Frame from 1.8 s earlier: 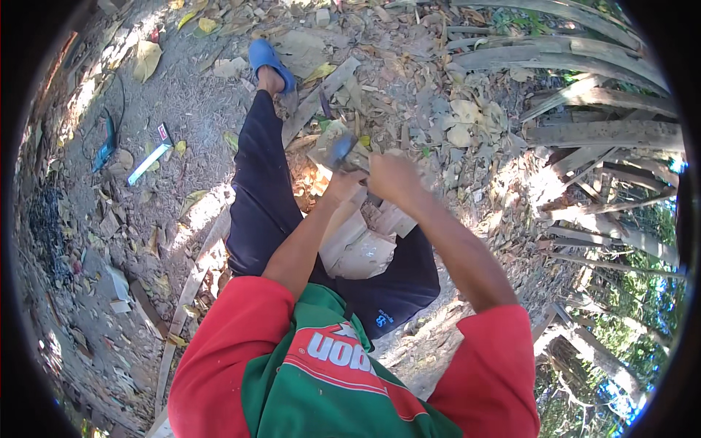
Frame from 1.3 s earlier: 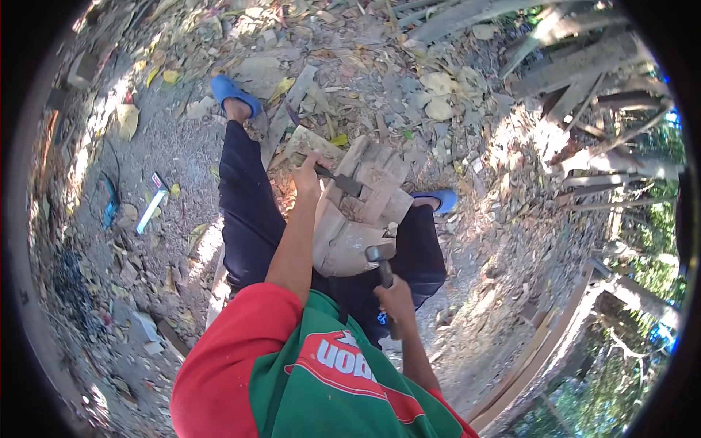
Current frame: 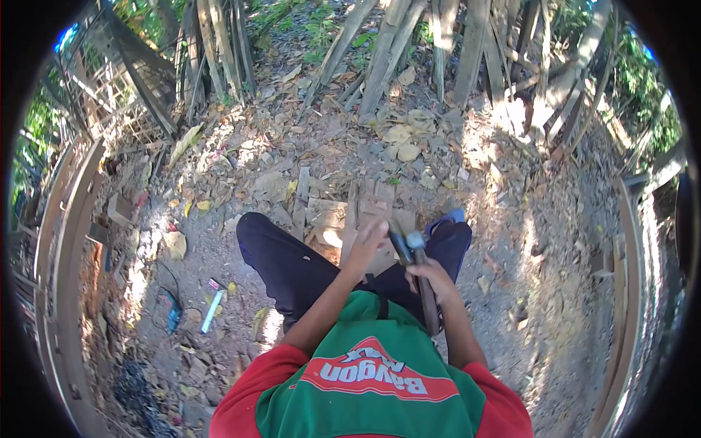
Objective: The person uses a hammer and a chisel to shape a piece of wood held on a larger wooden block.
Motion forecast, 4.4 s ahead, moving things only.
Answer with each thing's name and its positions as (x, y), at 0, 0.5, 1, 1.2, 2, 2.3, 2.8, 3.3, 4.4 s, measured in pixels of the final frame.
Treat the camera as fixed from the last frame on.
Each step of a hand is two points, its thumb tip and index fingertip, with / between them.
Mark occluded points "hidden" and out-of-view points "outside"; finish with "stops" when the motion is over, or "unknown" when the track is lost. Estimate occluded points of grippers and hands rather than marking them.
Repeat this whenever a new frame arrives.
short sledge hammer with wooden handle: (423, 274) (449, 298) (476, 276) (494, 283) hidden hidden hidden hidden outside
chisel with yellowish handle: (401, 247) (437, 268) (451, 254) (465, 266) hidden hidden hidden hidden hidden
left hand: (382, 223)/(388, 225) (363, 246)/(339, 233) (357, 224)/(335, 208) (312, 234)/(287, 241) (469, 350)/(468, 352) (490, 374)/(491, 369) (534, 369)/(536, 362) (552, 362)/(549, 355) outside
right hand: (411, 270)/(405, 267) (441, 293)/(441, 295) (465, 269)/(464, 273) (481, 277)/(482, 281) (507, 192)/(508, 193) (490, 217)/(488, 211) (487, 244)/(479, 238) (485, 244)/(477, 237) outside

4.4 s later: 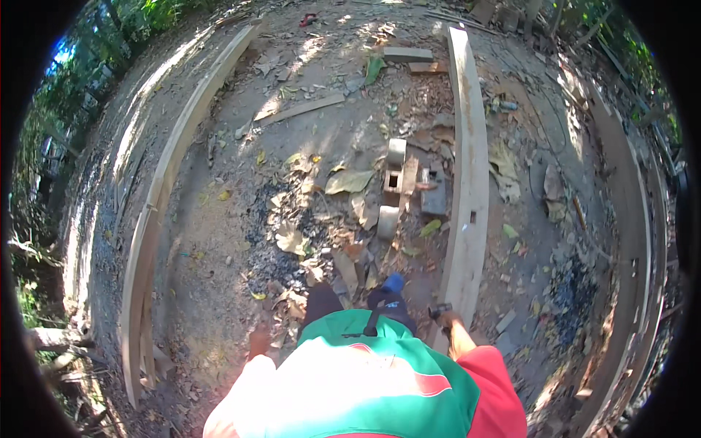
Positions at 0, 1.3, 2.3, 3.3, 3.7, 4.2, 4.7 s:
short sledge hammer with wooden handle: (445, 320) (458, 75) outside (485, 8) (480, 1) (474, 11) (471, 10)
chisel with yellowish handle: hidden hidden outside (457, 12) (451, 27) outside (450, 1)
left hand: (272, 323)/(275, 325) (392, 43)/(391, 49) outside (462, 11)/(458, 13) (457, 26)/(454, 30) (458, 1)/(451, 2) (454, 0)/(451, 4)
right hand: (437, 317)/(437, 318) (453, 106)/(454, 113) (466, 0)/(467, 4) (485, 26)/(484, 27) (484, 19)/(483, 20) (471, 29)/(473, 33) (459, 31)/(459, 33)

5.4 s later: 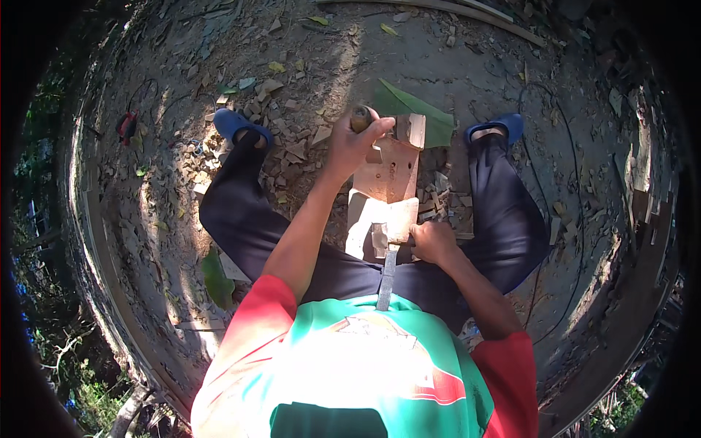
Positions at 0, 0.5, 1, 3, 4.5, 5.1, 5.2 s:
short sledge hammer with wooden handle: (401, 238) (403, 254) (401, 255) (391, 327) hidden (369, 322) (391, 294)
chisel with yellowish handle: (363, 124) (374, 153) (373, 161) (405, 163) (404, 169) (411, 169) (404, 149)
left hand: (386, 122)/(379, 130) (399, 156)/(391, 156) (399, 163)/(390, 164) (424, 172)/(411, 167) (423, 181)/(418, 166) (428, 185)/(425, 170) (423, 164)/(418, 153)
right hand: (412, 249)/(418, 238) (412, 250)/(415, 239) (412, 249)/(417, 240) (456, 234)/(462, 227) unknown

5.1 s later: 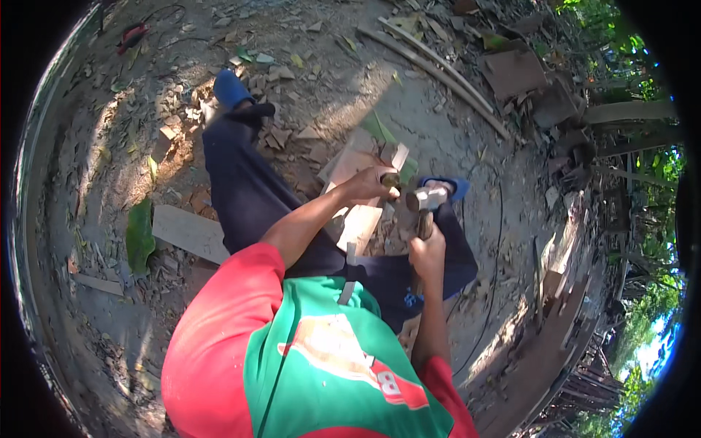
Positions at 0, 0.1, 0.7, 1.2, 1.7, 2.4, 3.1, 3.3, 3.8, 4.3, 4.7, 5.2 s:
short sledge hammer with wooden handle: (424, 224) (407, 235) (369, 255) (366, 259) (366, 263) (366, 262) (366, 260) (365, 262) (508, 190) (511, 194) (415, 183) hidden
chisel with yellowish handle: (389, 182) (389, 166) (368, 122) (362, 207) (368, 204) (368, 202) (370, 199) (367, 200) (396, 156) (399, 160) (393, 163) (399, 160)
left hand: (398, 198)/(398, 187) (399, 182)/(397, 174) (390, 126)/(378, 119) (367, 227)/(369, 215) (374, 229)/(377, 217) (377, 229)/(379, 215) (376, 227)/(378, 215) (371, 222)/(376, 211) (404, 171)/(403, 165) (402, 175)/(399, 168) (399, 180)/(395, 175) (409, 175)/(395, 164)
right hand: (411, 242)/(413, 236) (397, 250)/(401, 248) (366, 267)/(377, 264) (364, 273)/(376, 266) (365, 276)/(378, 271) (366, 275)/(378, 269) (366, 274)/(377, 269) (366, 274)/(376, 269) (487, 177)/(492, 177) (492, 176)/(501, 178) (411, 189)/(413, 187) unknown

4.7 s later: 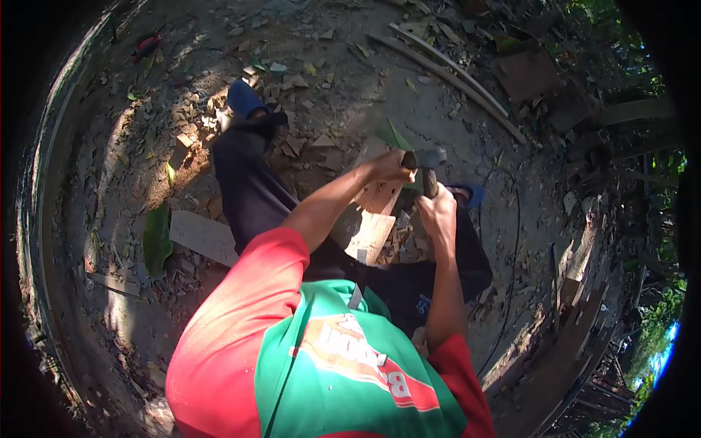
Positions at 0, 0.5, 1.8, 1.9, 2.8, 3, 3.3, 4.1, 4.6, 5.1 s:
short sledge hammer with wooden handle: (429, 184) hidden (391, 257) (391, 256) (389, 256) (391, 258) (391, 257) (390, 258) (424, 248) (465, 234)
chisel with yellowish handle: (407, 163) (414, 160) (413, 182) (409, 171) (404, 179) (413, 190) (408, 192) (407, 188) stops
left hand: (415, 181)/(410, 175) (424, 176)/(410, 165) (432, 185)/(432, 181) (432, 178)/(430, 177) (425, 190)/(424, 184) (434, 202)/(431, 196) (431, 202)/(426, 197) (424, 197)/(424, 192) (425, 192)/(422, 185) (425, 192)/(423, 186)

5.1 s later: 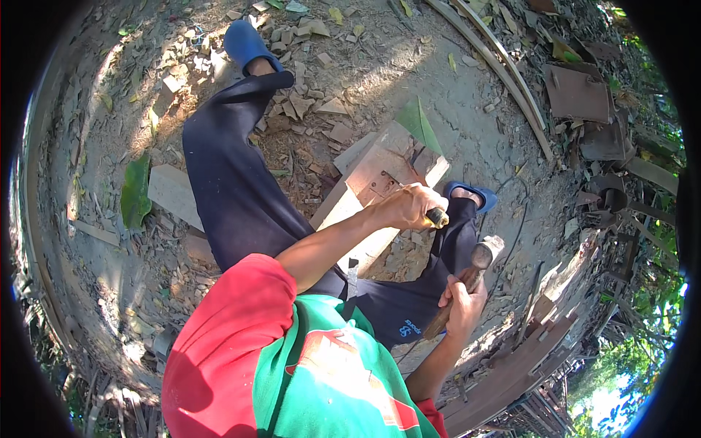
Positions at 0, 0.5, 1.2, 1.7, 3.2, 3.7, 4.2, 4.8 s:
short sledge hammer with wooden handle: (466, 285) (464, 281) (464, 274) (433, 190) (372, 258) stops
chisel with yellowish handle: (421, 204) (420, 203) (420, 206) (418, 166) (439, 206) (432, 168) (427, 183) (430, 183)
left hand: (438, 221)/(438, 213) (438, 222)/(436, 212) (432, 219)/(436, 208) (427, 186)/(443, 170) (448, 216)/(446, 204) (447, 194)/(436, 179) (432, 206)/(424, 191) (434, 206)/(426, 192)
right hand: (454, 278)/(459, 279) (450, 277)/(455, 277) (444, 266)/(449, 259) (422, 199)/(431, 191) (367, 270)/(379, 265) stops

